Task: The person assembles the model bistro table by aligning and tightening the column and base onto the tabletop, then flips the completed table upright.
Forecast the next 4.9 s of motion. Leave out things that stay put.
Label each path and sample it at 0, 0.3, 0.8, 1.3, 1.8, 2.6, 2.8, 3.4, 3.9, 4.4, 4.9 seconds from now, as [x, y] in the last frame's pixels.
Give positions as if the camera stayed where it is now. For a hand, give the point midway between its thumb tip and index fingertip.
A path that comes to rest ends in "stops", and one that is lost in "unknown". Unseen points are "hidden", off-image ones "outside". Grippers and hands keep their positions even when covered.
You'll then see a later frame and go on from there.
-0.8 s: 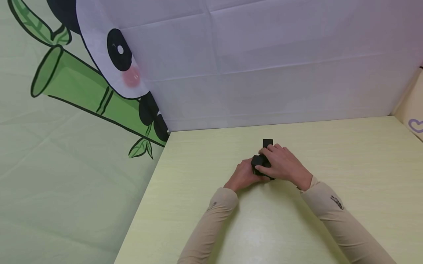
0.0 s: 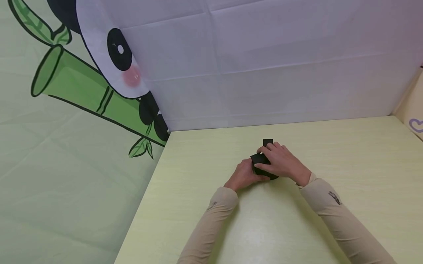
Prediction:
right hand: [252, 159] [252, 159] [253, 159] [252, 161] [251, 155] [260, 156] [262, 157] [260, 159] [258, 163] [261, 164] [255, 162]

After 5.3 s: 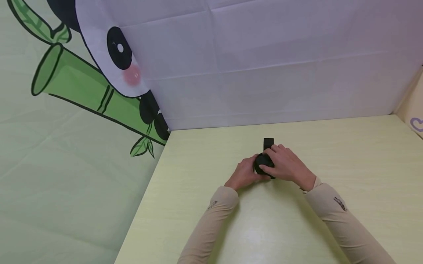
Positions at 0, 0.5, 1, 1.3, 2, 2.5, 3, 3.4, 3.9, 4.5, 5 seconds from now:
right hand: [257, 162] [259, 160] [259, 161] [259, 161] [257, 158] [256, 158] [253, 160] [253, 158] [253, 158] [252, 160] [274, 144]

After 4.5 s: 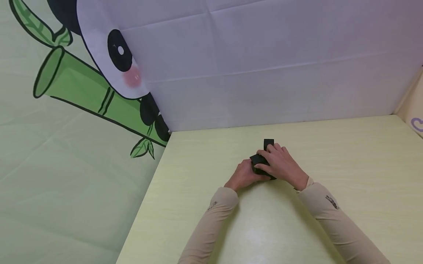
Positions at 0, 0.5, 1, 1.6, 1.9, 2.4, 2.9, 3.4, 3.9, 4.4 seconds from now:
black round model tabletop with attached legs: [268, 169] [270, 164] [271, 165] [270, 166] [270, 166] [274, 159] [279, 159] stops
black model table leg: [257, 161] [258, 160] [259, 161] [258, 161] [258, 162] [262, 149] [264, 143] hidden hidden hidden
left hand: [261, 170] [260, 168] [257, 168] [259, 167] [257, 170] [258, 165] [258, 155] [264, 155] [263, 153] [263, 152]
right hand: [251, 160] [274, 144] [282, 162] [276, 174] [277, 175] [280, 167] [285, 156] stops

